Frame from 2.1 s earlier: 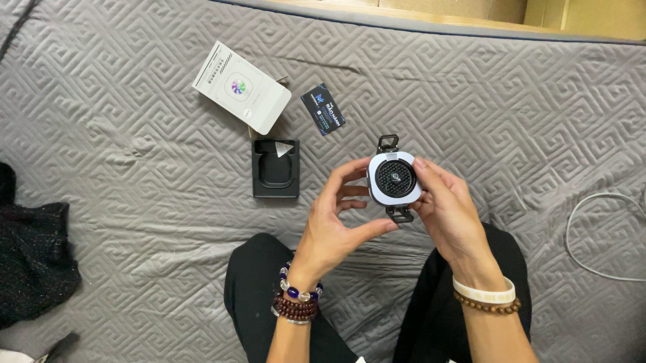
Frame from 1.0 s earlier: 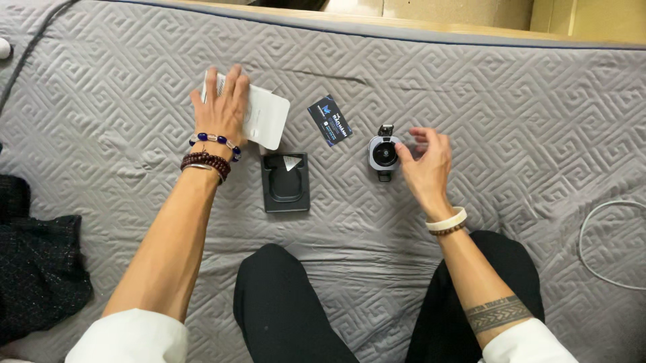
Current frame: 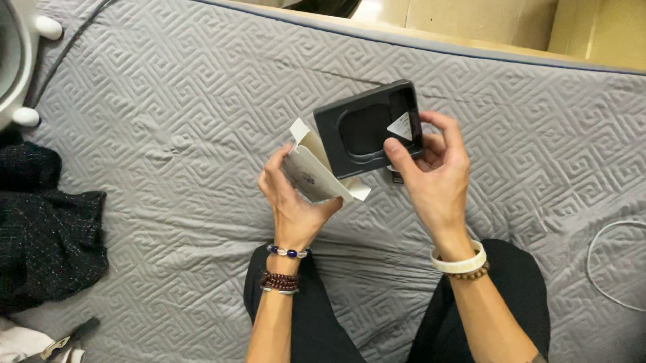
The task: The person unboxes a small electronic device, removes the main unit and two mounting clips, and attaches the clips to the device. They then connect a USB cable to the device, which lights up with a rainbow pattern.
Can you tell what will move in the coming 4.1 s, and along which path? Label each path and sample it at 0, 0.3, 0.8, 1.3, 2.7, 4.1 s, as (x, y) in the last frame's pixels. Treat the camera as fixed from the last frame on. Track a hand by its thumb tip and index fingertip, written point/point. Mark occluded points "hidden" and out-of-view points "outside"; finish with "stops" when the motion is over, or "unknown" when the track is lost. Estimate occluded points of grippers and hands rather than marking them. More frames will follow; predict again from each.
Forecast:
white product box: (317, 173) (346, 167) (351, 174) (339, 183) (356, 166) (360, 164)
black plastic packaging tray: (368, 129) (398, 140) (365, 162) (342, 177) hidden (364, 159)
dark printed card: (355, 113) (355, 113) (355, 113) (355, 113) (355, 145) hidden
left hand: (339, 199)/(288, 148) (363, 189)/(315, 143) (365, 200)/(323, 150) (366, 209)/(302, 151) (364, 197)/(337, 138) (378, 190)/(339, 141)
right hand: (392, 144)/(419, 116) (402, 165)/(435, 133) (388, 189)/(372, 170) (382, 161)/(364, 158) (361, 160)/(366, 148) (395, 167)/(386, 159)

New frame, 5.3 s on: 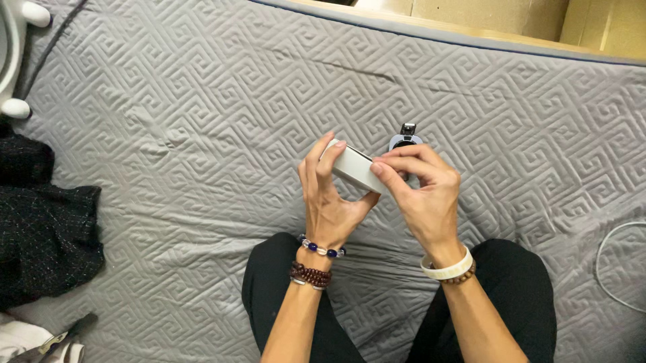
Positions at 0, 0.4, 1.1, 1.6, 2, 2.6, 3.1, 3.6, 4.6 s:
round phone cooler with RGB fan: (405, 146) (405, 146) (405, 146) hidden hidden hidden hidden hidden (421, 185)
white product box: (356, 168) (349, 168) (239, 33) outside outside outside outside stops
black mounting clip: (408, 129) (408, 129) (408, 129) hidden hidden hidden hidden hidden (423, 148)
left hand: (379, 187)/(340, 143) (372, 188)/(334, 144) (228, 76)/(168, 29) (126, 5)/outside outside (145, 14)/(138, 9) (123, 11)/(109, 1) outside (438, 197)/(413, 155)
right hand: (377, 167)/(378, 158) (365, 164)/(367, 153) (276, 46)/(283, 9) outside outside outside outside outside (448, 170)/(442, 155)

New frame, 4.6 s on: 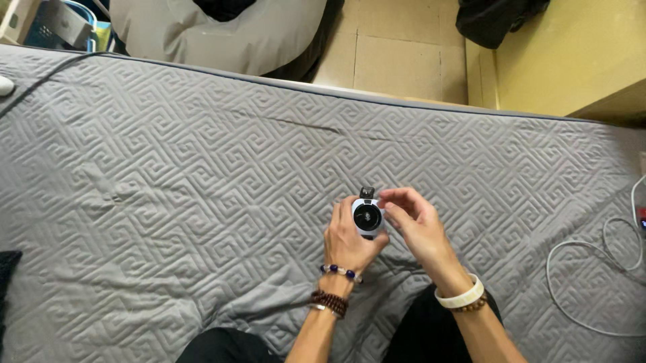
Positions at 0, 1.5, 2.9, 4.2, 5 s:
round phone cooler with RGB fan: (367, 217) (527, 97) (587, 107) outside (637, 206)
black mounting clip: (366, 193) (561, 39) (592, 71) outside (635, 180)
black mounting clip: (367, 237) (479, 137) (548, 151) (612, 248) (585, 239)
left hand: (383, 229)/(359, 196) (558, 141)/(533, 62) (539, 130)/(527, 96) (610, 225)/(600, 190) (584, 215)/(573, 183)
right hand: (387, 205)/(381, 195) (530, 94)/(514, 57) (587, 127)/(585, 94) (604, 266)/(615, 270) outside

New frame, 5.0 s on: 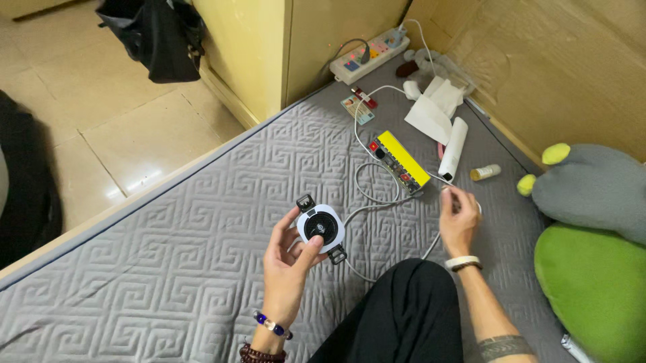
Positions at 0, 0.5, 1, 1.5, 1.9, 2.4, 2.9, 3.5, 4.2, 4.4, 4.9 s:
round phone cooler with RGB fan: (321, 228) (285, 240) (258, 252) (218, 277) (178, 305) (163, 307) (167, 301) (184, 309) (161, 328) (167, 323) (182, 314)
black mounting clip: (306, 203) (263, 217) (233, 234) (185, 262) (141, 292) (123, 296) (129, 293) (161, 302) (154, 332) (161, 328) (187, 300)
black mounting clip: (337, 254) (296, 278) (264, 295) (209, 331) outside outside outside outside outside outside outside
white USB cable: (440, 178) (474, 107) (470, 19) (193, 300) (177, 335) (141, 351) (174, 326) (176, 326) (175, 322) (163, 329) (196, 312)
left hand: (317, 240)/(299, 208) (282, 253)/(261, 219) (254, 267)/(236, 236) (207, 292)/(198, 265) (156, 322)/(160, 288) (159, 340)/(155, 289) (151, 335)/(166, 285) (197, 338)/(157, 284) (199, 333)/(138, 315) (201, 330)/(146, 308) (195, 328)/(155, 304)
right hand: (446, 191)/(448, 187) (560, 22)/(548, 31) outside (324, 142)/(322, 141) (226, 262)/(225, 262) (203, 291)/(202, 284) (201, 292)/(200, 283) (206, 299)/(204, 288) (203, 308)/(199, 298) (208, 297)/(205, 285) (198, 304)/(198, 278)

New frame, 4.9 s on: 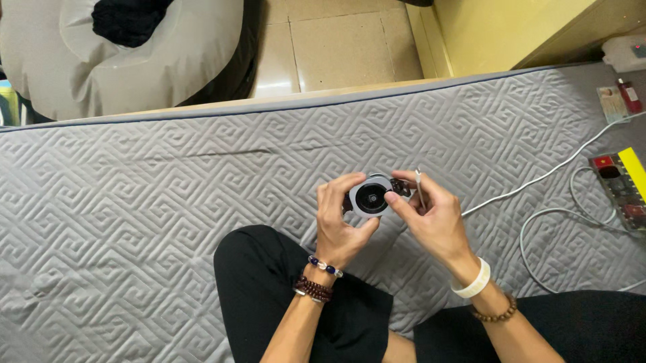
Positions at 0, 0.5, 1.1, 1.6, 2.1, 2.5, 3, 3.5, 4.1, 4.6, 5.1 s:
round phone cooler with RGB fan: (371, 197) (381, 195) (376, 201) (383, 203) (372, 186) (371, 188) (369, 194) (379, 194) (377, 198) (388, 190) (380, 187)
black mounting clip: (401, 187) (411, 187) (420, 198) stops
black mounting clip: (347, 203) (354, 201) (378, 177) (409, 191) (418, 173) (394, 184) stops
white USB cable: (515, 192) (516, 192) (521, 191) (524, 184) (529, 184) (523, 186) (549, 180) (555, 178) (546, 178) (545, 180) (524, 188)
left hand: (373, 214)/(362, 176) (387, 211)/(363, 176) (382, 218)/(376, 173) (373, 209)/(381, 198) (352, 189)/(370, 180) (343, 184)/(369, 179) (343, 187)/(369, 182) (355, 190)/(371, 173) (357, 191)/(372, 173) (380, 213)/(368, 168) (356, 196)/(368, 174)
right hand: (389, 196)/(395, 176) (397, 190)/(394, 178) (404, 201)/(414, 165) (397, 206)/(395, 178) (406, 192)/(412, 165) (412, 185)/(422, 158) (408, 202)/(411, 192) (413, 202)/(416, 194) (407, 204)/(408, 198) (420, 196)/(418, 192) (398, 215)/(398, 212)

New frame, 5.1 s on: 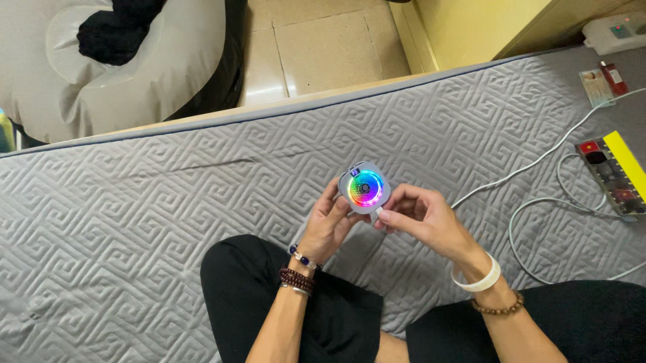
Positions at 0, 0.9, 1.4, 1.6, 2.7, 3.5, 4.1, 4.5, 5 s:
round phone cooler with RGB fan: (365, 189) (360, 192) (360, 193) (361, 193) (352, 193) (381, 194) (380, 192) (374, 192) (371, 200)
white USB cable: (505, 180) (491, 191) (491, 194) (491, 194) (494, 196) (505, 193) (502, 198) (505, 196) (513, 191)
left hand: (342, 199)/(354, 176) (330, 195)/(361, 177) (331, 194)/(360, 178) (331, 195)/(360, 177) (348, 201)/(340, 177) (373, 217)/(362, 177) (361, 202)/(364, 182) (349, 199)/(359, 179) (360, 222)/(353, 172)
right hand: (384, 215)/(385, 212) (371, 226)/(369, 224) (370, 226)/(369, 225) (370, 226)/(370, 224) (365, 218)/(372, 190) (408, 192)/(372, 191) (372, 224)/(395, 177) (401, 203)/(394, 177) (405, 195)/(393, 182)

